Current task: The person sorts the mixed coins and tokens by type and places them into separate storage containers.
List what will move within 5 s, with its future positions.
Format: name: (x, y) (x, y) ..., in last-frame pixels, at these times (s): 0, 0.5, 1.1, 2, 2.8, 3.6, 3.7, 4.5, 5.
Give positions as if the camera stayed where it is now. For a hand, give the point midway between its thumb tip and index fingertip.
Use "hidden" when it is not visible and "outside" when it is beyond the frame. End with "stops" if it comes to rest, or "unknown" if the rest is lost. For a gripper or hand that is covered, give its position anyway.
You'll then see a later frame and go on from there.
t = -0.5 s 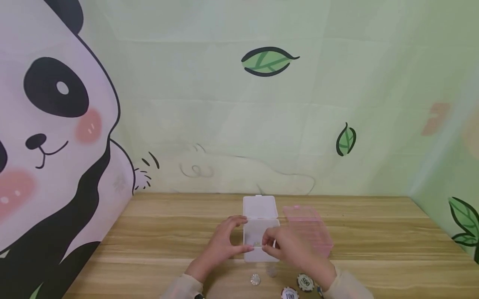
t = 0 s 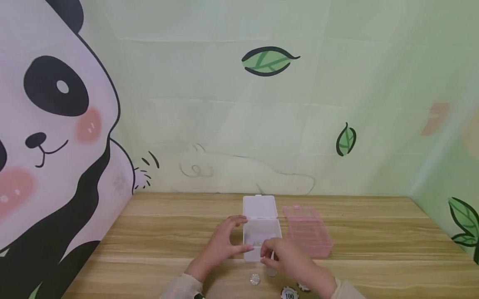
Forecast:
silver coin: (255, 279) (255, 279) (255, 279) (255, 279) (254, 278) (254, 277) (254, 276) (259, 259) (261, 248)
right hand: (258, 251) (254, 260) (251, 268) (252, 269) (251, 269) (248, 269) (248, 268) (254, 249) (256, 237)

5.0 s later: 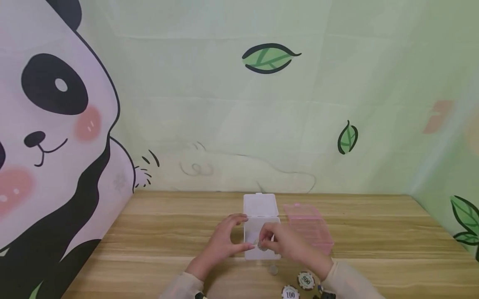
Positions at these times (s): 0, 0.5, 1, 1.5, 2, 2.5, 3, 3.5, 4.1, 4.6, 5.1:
silver coin: (262, 247) (261, 237) (258, 236) (254, 239) (255, 241) (256, 241) hidden hidden hidden hidden hidden
right hand: (257, 236) (256, 227) (252, 227) (250, 229) (250, 231) (251, 230) (250, 228) (251, 227) (255, 229) (260, 230) (262, 238)

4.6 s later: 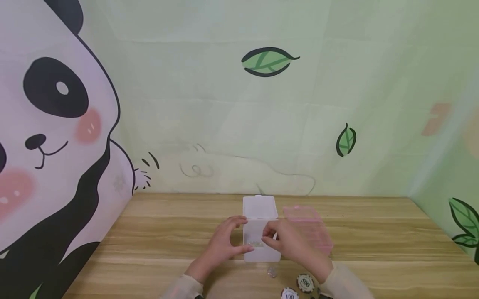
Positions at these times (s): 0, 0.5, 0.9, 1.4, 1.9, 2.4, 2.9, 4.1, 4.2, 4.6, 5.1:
right hand: (259, 232) (261, 240) (264, 247) (267, 258) (268, 262) (268, 263) (267, 263) stops

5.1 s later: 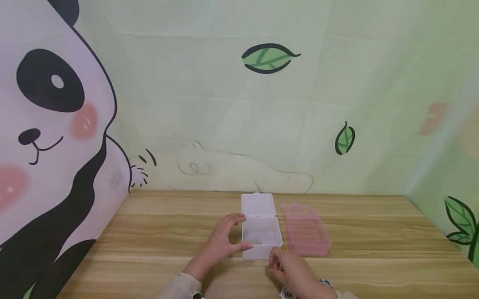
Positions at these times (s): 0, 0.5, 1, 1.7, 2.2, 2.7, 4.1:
silver coin: (269, 271) (268, 264) (267, 251) (267, 234) (262, 229) (258, 231) (257, 240)
right hand: (263, 260) (263, 253) (263, 240) (263, 224) (257, 221) (254, 223) (252, 230)

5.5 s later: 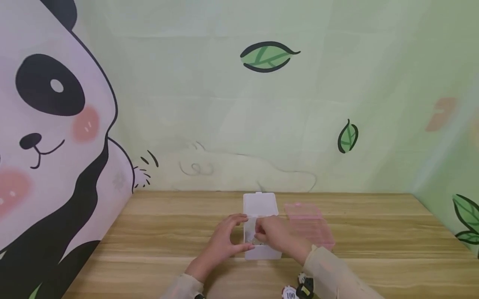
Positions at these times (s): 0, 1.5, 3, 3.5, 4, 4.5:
left hand: (247, 225) (255, 230) (281, 262) (284, 269) (284, 275) (283, 278)
right hand: (253, 229) (267, 228) (306, 224) (316, 225) stops

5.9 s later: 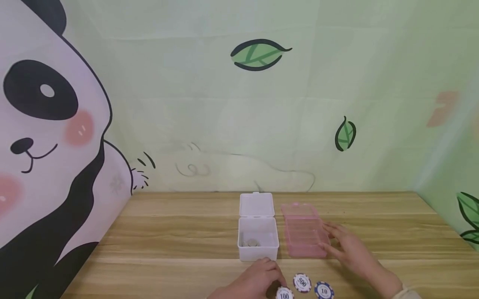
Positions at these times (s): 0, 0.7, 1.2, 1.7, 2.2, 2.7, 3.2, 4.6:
white 100 poker chip: (284, 294) (288, 288) (290, 270) (293, 249) (295, 234) (299, 231) (297, 232) (295, 240)
left hand: (277, 281) (281, 277) (281, 261) (284, 242) (286, 229) (289, 224) (289, 225) (290, 233)

